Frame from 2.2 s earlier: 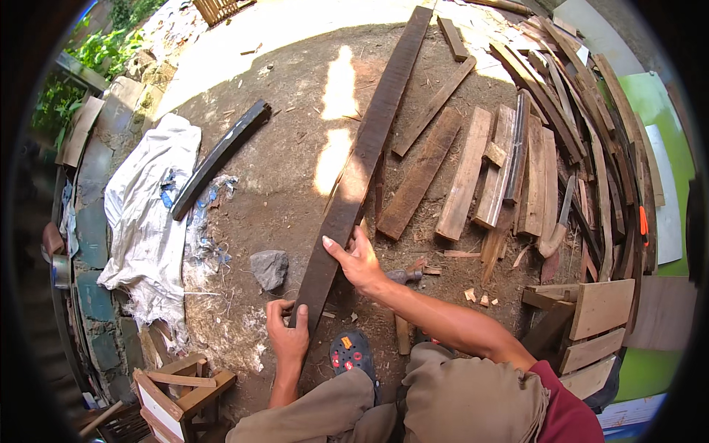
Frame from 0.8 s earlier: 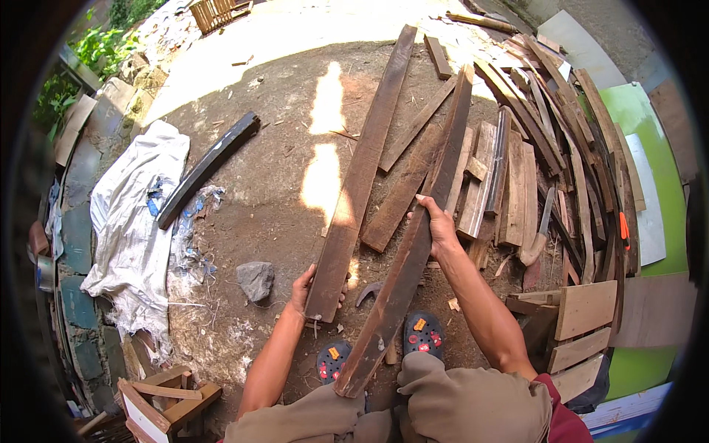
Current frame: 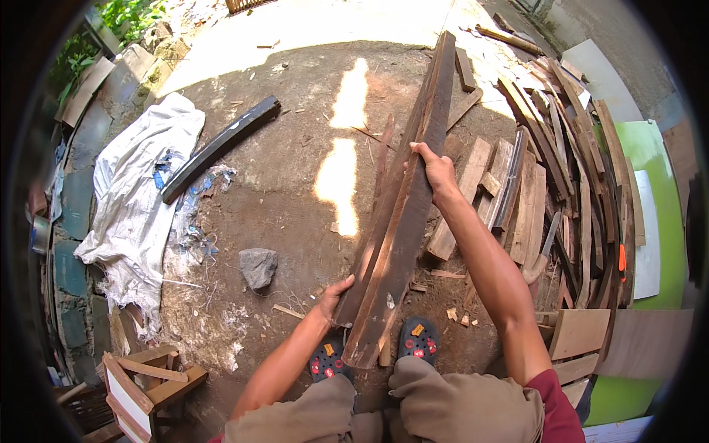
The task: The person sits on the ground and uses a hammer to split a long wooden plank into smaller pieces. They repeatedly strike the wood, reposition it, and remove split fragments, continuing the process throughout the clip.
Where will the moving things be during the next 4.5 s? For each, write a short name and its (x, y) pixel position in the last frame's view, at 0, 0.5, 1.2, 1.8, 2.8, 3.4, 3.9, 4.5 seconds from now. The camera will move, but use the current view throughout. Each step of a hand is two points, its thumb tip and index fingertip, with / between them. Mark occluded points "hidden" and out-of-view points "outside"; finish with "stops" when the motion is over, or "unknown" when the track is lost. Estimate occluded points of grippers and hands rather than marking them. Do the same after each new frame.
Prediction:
long dark brown plank: (412, 205) (405, 228) (409, 207) (411, 198) (468, 202) stops
long reddish-brown plank: (390, 194) (396, 211) (394, 206) (397, 181) (365, 171) (369, 168) (356, 190) (354, 194)
claw hammer with wooden handle: (385, 346) (385, 346) (385, 346) (385, 346) (385, 346) (381, 317) (376, 313) (374, 316)
left hand: (349, 277)/(373, 280) (370, 278)/(390, 281) (375, 285)/(386, 288) (356, 287)/(378, 296) (326, 286)/(298, 263) (331, 267)/(306, 252) (281, 247)/(305, 257) (292, 283)/(296, 280)
right hand: (412, 145)/(410, 157) (413, 146)/(421, 158) (424, 147)/(420, 160) (412, 161)/(422, 162) (397, 266)/(409, 264) (379, 306)/(384, 304) (388, 293)/(384, 292) (388, 301)/(385, 302)

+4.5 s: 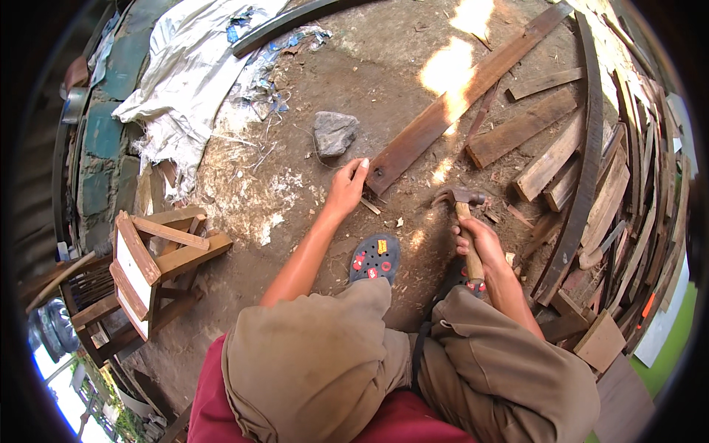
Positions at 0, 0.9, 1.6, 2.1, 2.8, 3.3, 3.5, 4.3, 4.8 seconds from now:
long reddish-brown plank: (465, 94) (464, 95) (464, 82) (464, 83) (468, 93) (456, 112) (456, 114) (464, 117) (465, 116)
claw hammer with wooden handle: (465, 223) (461, 221) (465, 221) (463, 222) (467, 205) (469, 202) (467, 201) (494, 211) (471, 130)
left hand: (366, 162)/(368, 162) (401, 176)/(381, 147) (393, 169)/(368, 146) (388, 167)/(376, 144) (397, 177)/(383, 150) (364, 227)/(351, 199) (362, 228)/(348, 196) (414, 187)/(407, 155) (413, 191)/(405, 158)
right hand: (462, 217)/(458, 217) (453, 223)/(454, 224) (458, 225)/(457, 224) (457, 225)/(457, 225) (459, 222)/(469, 208) (461, 218)/(467, 220) (457, 215)/(456, 221) (479, 223)/(479, 217) (482, 163)/(481, 151)

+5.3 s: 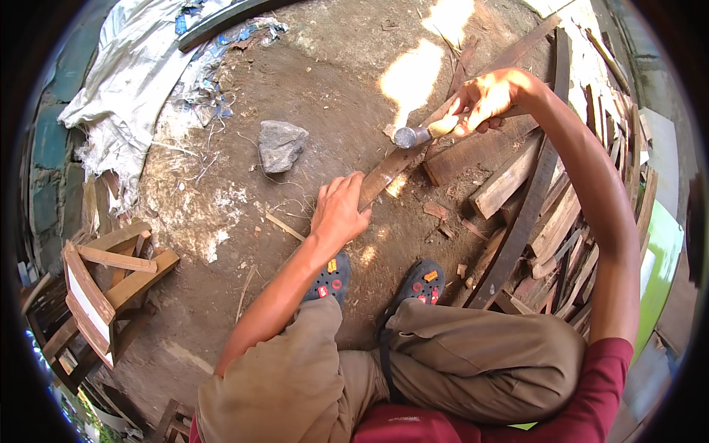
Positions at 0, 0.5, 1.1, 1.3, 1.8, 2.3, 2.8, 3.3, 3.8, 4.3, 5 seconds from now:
long reddish-brown plank: (432, 124) (458, 102) (458, 103) (474, 102) (494, 87) (476, 99) (491, 93) (420, 135) (425, 142) (418, 143) (427, 135)
claw hammer with wooden handle: (442, 126) (408, 150) (425, 143) (413, 136) (435, 118) (428, 135) (436, 153) (447, 145) (436, 173) (458, 261) (452, 270)
left hand: (367, 210)/(360, 176) (367, 207)/(359, 175) (377, 203)/(361, 170) (394, 186)/(373, 149) (422, 155)/(415, 132) (412, 169)/(405, 134) (417, 181)/(410, 143) (373, 204)/(358, 173) (376, 199)/(364, 169) (393, 206)/(390, 173) (385, 195)/(391, 201)
right hand: (455, 137)/(455, 131) (435, 162)/(442, 151) (434, 116)/(444, 114) (414, 78)/(417, 92) (457, 56)/(455, 70) (436, 64)/(431, 81) (451, 93)/(443, 107) (502, 74)/(491, 94) (492, 146)/(485, 171) (502, 273)/(498, 290) (524, 227)/(508, 263)

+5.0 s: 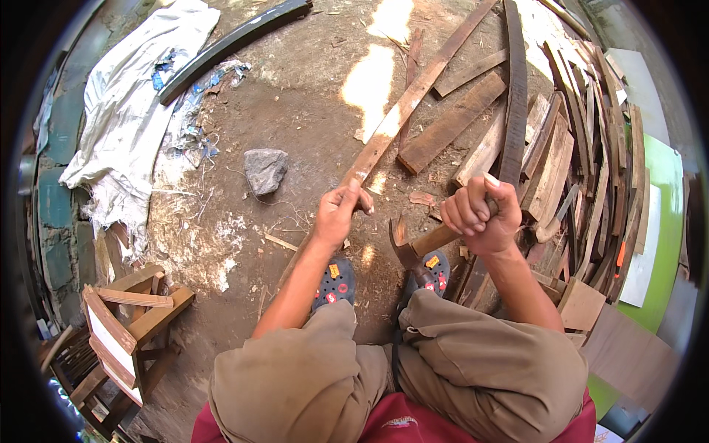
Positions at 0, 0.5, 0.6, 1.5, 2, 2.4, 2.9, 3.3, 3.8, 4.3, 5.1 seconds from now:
long reddish-brown plank: (388, 127) (387, 132) (387, 136) (383, 142) stops
claw hammer with wooden handle: (434, 239) (409, 209) (416, 209) (431, 182) (425, 165) (421, 165) (415, 199) (401, 227) (422, 175) (401, 222) (396, 171)
left hand: (363, 191)/(372, 197) (359, 197)/(342, 173) (362, 198)/(345, 174) (361, 199)/(346, 175) (360, 202)/(347, 178) (361, 204)/(348, 180) (360, 207)/(347, 181) (358, 209)/(348, 183) (361, 206)/(350, 180) (353, 201)/(348, 173) (372, 176)/(381, 188)
right hand: (491, 179)/(489, 219) (404, 201)/(413, 206) (421, 203)/(430, 196) (434, 199)/(442, 184) (431, 180)/(441, 177) (431, 177)/(439, 174) (428, 198)/(435, 194) (419, 210)/(425, 203) (433, 193)/(441, 189) (420, 242)/(430, 231) (395, 109)/(398, 129)

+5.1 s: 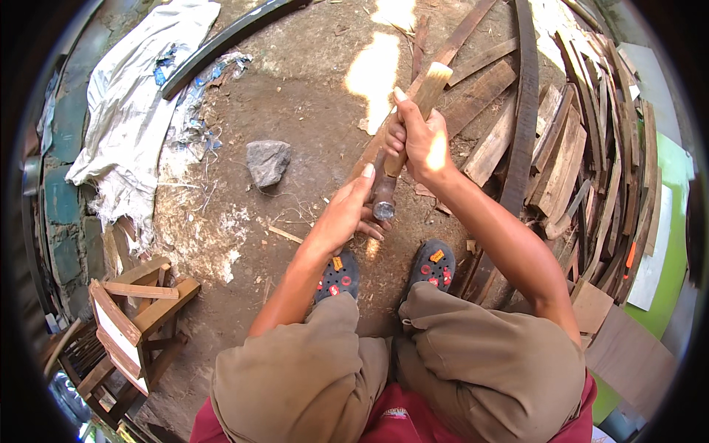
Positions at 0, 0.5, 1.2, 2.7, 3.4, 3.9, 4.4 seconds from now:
long reddish-brown plank: (382, 135) (390, 120) (414, 92) (386, 128) (378, 135) (373, 145) (409, 90)
claw hammer with wooden handle: (394, 163) (398, 122) (383, 134) (338, 170) (379, 134) (387, 134) (363, 185)
left hand: (371, 169)/(382, 180) (399, 149)/(376, 148) (377, 169)/(360, 151) (344, 218)/(320, 176) (345, 220)/(331, 198) (337, 232)/(320, 215) (341, 236)/(326, 219)
right hand: (392, 98)/(397, 119) (410, 65)/(413, 83) (392, 81)/(394, 94) (368, 78)/(369, 108) (421, 60)/(419, 71) (404, 52)/(404, 71) (353, 116)/(354, 141)

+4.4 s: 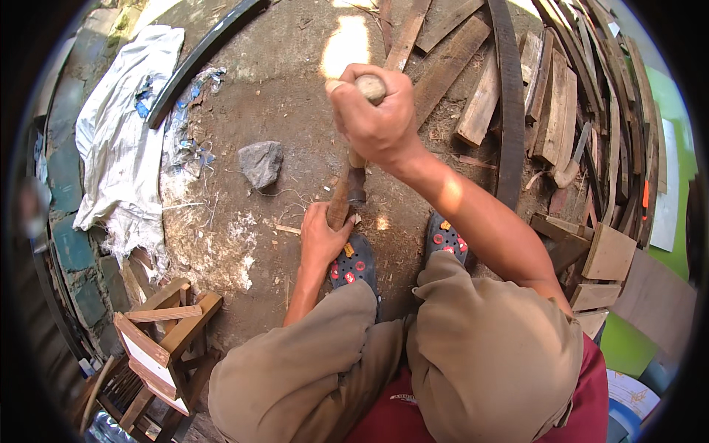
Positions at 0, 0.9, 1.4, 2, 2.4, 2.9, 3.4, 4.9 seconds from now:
long reddish-brown plank: (395, 63) (381, 120) (371, 135) (382, 129) (384, 122) (386, 113) (390, 108) (370, 105)
claw hammer with wooden handle: (358, 157) (380, 102) (382, 107) (389, 109) (372, 103) (387, 113) (392, 112) (379, 93)
left hand: (355, 219)/(337, 205) (353, 222)/(334, 204) (351, 219)/(337, 197) (358, 224)/(341, 195) (357, 219)/(341, 195) (358, 220)/(340, 193) (357, 216)/(338, 193) (343, 202)/(320, 190)
right hand: (334, 92)/(342, 116) (401, 23)/(394, 37) (346, 28)/(359, 42) (338, 42)/(357, 49) (317, 62)/(342, 67) (361, 68)/(370, 73) (369, 70)/(377, 76) (364, 121)/(369, 107)

